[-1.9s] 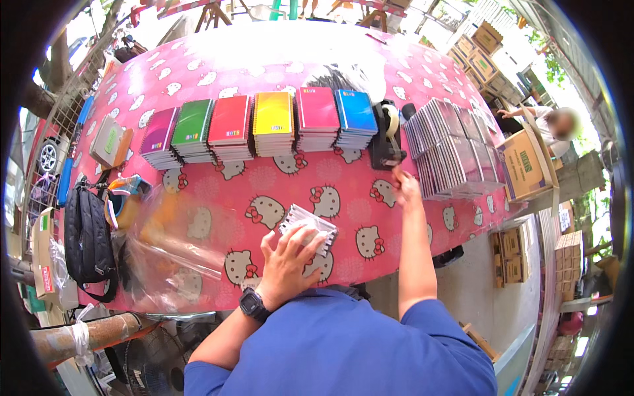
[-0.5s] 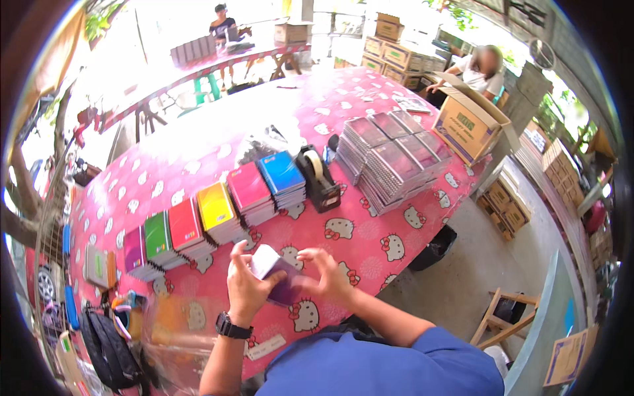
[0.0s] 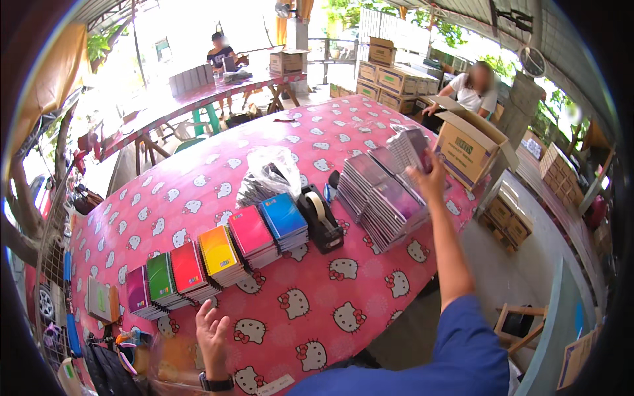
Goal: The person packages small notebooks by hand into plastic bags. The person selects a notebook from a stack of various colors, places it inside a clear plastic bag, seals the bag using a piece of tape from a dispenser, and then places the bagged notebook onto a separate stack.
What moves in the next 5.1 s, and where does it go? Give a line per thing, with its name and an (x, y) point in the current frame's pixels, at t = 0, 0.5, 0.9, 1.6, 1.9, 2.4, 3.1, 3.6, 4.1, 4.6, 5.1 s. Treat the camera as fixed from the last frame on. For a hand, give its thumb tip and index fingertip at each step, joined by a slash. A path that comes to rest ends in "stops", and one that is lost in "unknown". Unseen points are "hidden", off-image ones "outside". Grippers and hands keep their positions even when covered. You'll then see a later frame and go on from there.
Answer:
plastic-wrapped notebook bundle: (409, 150) (408, 141) (392, 156) stops
pile of clear plastic sheets: (178, 364) (178, 364) (191, 373) (174, 390) (169, 380) (175, 374) (178, 375) (167, 384) (167, 384) (181, 372) (196, 369)
clear plastic wrapping sheet: hidden hidden hidden hidden hidden (178, 364) (222, 305) (247, 334) (272, 330) (286, 322) (275, 329)
left hand: (226, 320)/(210, 302) (197, 347)/(187, 339) (201, 387)/(186, 381) outside (201, 368)/(178, 367) (203, 379)/(192, 375) outside (232, 362)/(215, 346) (276, 355)/(255, 333) (265, 324)/(246, 311) (209, 366)/(186, 360)
right hand: (409, 169)/(426, 151) (401, 153)/(407, 136) (231, 330)/(226, 331) (217, 383)/(222, 382) (209, 358)/(212, 360) (213, 365)/(211, 358) (265, 273)/(259, 272) (256, 355)/(246, 347) (303, 322)/(296, 297) (298, 325)/(290, 300) (290, 336)/(276, 314)

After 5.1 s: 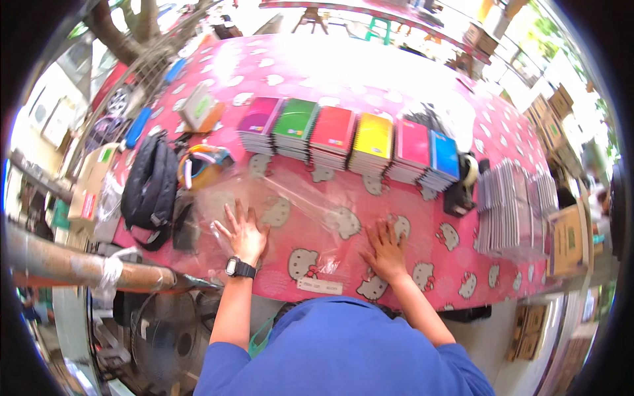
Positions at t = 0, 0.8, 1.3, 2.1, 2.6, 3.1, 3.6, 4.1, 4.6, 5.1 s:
pile of clear plastic sheets: (260, 220) (235, 225) stops
clear plastic wrapping sheet: (371, 238) (355, 236) stops
pink-handled pliers: (193, 160) (183, 170) (229, 216) (233, 213) stops
purple spiral notebook: (260, 115) (260, 115) (260, 115) (252, 121) (256, 157) (344, 234) (341, 248) (337, 222) (332, 221) (326, 218)
green spiral notebook: (296, 119) (296, 119) (296, 119) (296, 119) (296, 119) (293, 119) (348, 203) (344, 236) (349, 235) (363, 241)
red spiral notebook: (333, 128) (333, 128) (333, 128) (333, 128) (333, 128) (333, 128) (333, 128) (334, 128) (336, 120) (345, 228)
left hand: (269, 225)/(252, 206) (183, 176)/(179, 179) (226, 231)/(221, 227) (227, 198)/(216, 180) (243, 177)/(235, 155) (337, 236)/(332, 226) (305, 208)/(323, 223) (338, 233)/(332, 225) stops
right hand: (363, 254)/(370, 226) (255, 264)/(240, 242) (275, 205)/(273, 202) (257, 136)/(257, 127) (274, 138)/(268, 129) (300, 144)/(301, 140) (369, 177)/(362, 177) (339, 154)/(342, 138) (344, 130)/(350, 126) (361, 199)/(368, 192)

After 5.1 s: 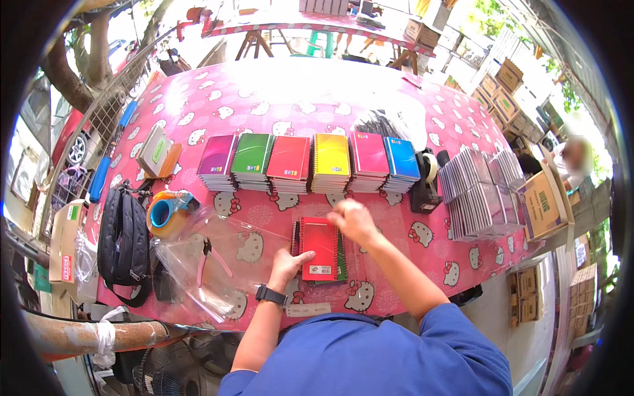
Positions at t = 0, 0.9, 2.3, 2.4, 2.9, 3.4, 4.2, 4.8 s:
green spiral notebook: (340, 257) (342, 259) (345, 262) (347, 261) (345, 271) (350, 264) hidden hidden
red spiral notebook: (320, 248) (321, 248) (324, 222) (324, 221) (316, 219) (320, 217) hidden hidden
yellow spiral notebook: (331, 155) (330, 154) (321, 252) (323, 251) (308, 237) (300, 239) hidden hidden
pink spiral notebook: (369, 153) (369, 153) (370, 149) (378, 139) (326, 253) (320, 257) (390, 246) (377, 250)
left hand: (313, 250)/(305, 246) (313, 251)/(306, 248) (312, 249)/(306, 244) (314, 249)/(308, 244) (310, 246)/(300, 244) (315, 260)/(307, 243) (386, 261)/(383, 230) (379, 247)/(374, 246)
right hand: (330, 217)/(335, 209) (336, 176)/(337, 170) (367, 163)/(366, 153) (382, 149)/(385, 140) (332, 233)/(338, 211) (357, 253)/(362, 233) (388, 260)/(401, 230) (410, 177)/(405, 177)

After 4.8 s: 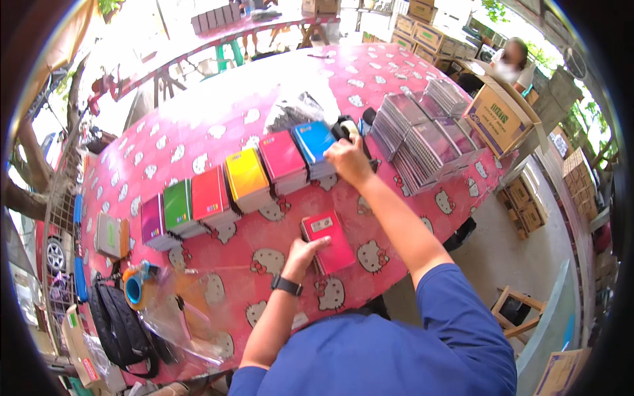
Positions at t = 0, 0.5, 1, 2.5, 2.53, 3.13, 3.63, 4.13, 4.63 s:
clear plastic wrapping sheet: (325, 246) (325, 246) (325, 246) (339, 226) (341, 225) (314, 227) (308, 232) (310, 231) (318, 230)
pink spiral notebook: (329, 242) (321, 259) hidden hidden hidden hidden hidden hidden hidden
blue spiral notebook: (316, 142) (333, 236) (331, 250) (317, 229) (319, 229) (315, 230) (310, 236) (312, 239) (319, 236)
left hand: (327, 239)/(325, 239) (327, 238)/(313, 236) (336, 256)/(306, 230) (315, 226)/(304, 238) (317, 226)/(303, 239) (319, 224)/(291, 223) (324, 241)/(294, 224) (318, 249)/(292, 229) (330, 244)/(298, 224)
right hand: (331, 156)/(326, 157) (323, 217)/(322, 194) (337, 257)/(331, 219) (358, 225)/(362, 213) (360, 224)/(365, 212) (332, 253)/(323, 247) (311, 200)/(314, 211) (319, 198)/(303, 187) (323, 184)/(322, 191)

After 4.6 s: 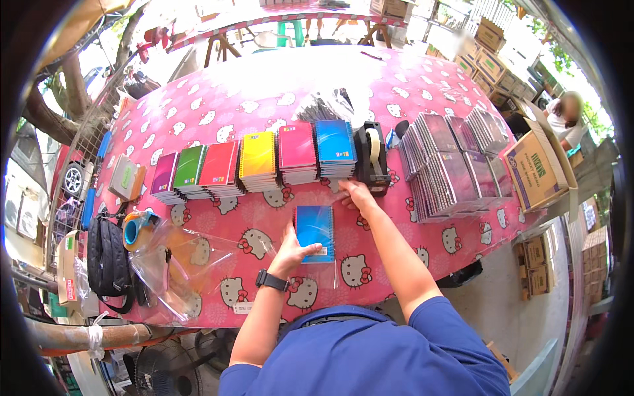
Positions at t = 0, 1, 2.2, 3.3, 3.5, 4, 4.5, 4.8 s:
left hand: (322, 245)/(302, 215) (326, 246)/(300, 214) (298, 233)/(298, 222) (297, 245)/(301, 235) (301, 214)/(305, 198) (299, 267)/(301, 254) (306, 246)/(302, 218) (311, 249)/(311, 221)
right hand: (337, 184)/(334, 191) (338, 177)/(337, 178) (321, 247)/(320, 221) (310, 231)/(317, 230) (307, 231)/(315, 231) (311, 236)/(318, 235) (321, 262)/(321, 217) (313, 265)/(319, 220)

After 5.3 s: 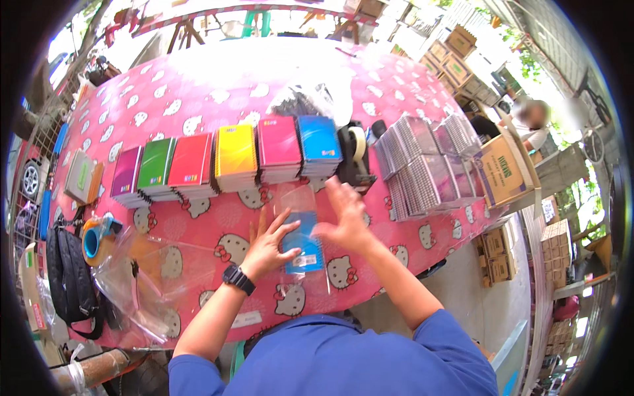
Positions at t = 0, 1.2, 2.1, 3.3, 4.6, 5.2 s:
clear plastic wrapping sheet: (300, 240) (301, 238) (301, 232) (301, 237) (299, 232) (291, 230)
blue spiral notebook: (301, 243) (302, 238) (301, 243) (301, 249) (299, 237) (290, 235)
left hand: (298, 255)/(297, 224) (299, 248)/(297, 216) (310, 262)/(287, 222) (288, 288)/(311, 253) (285, 284)/(303, 249) (287, 263)/(287, 230)
right hand: (322, 231)/(335, 184) (311, 239)/(332, 228) (311, 262)/(322, 212) (334, 280)/(306, 263) (307, 244)/(330, 218) (476, 230)/(490, 201)

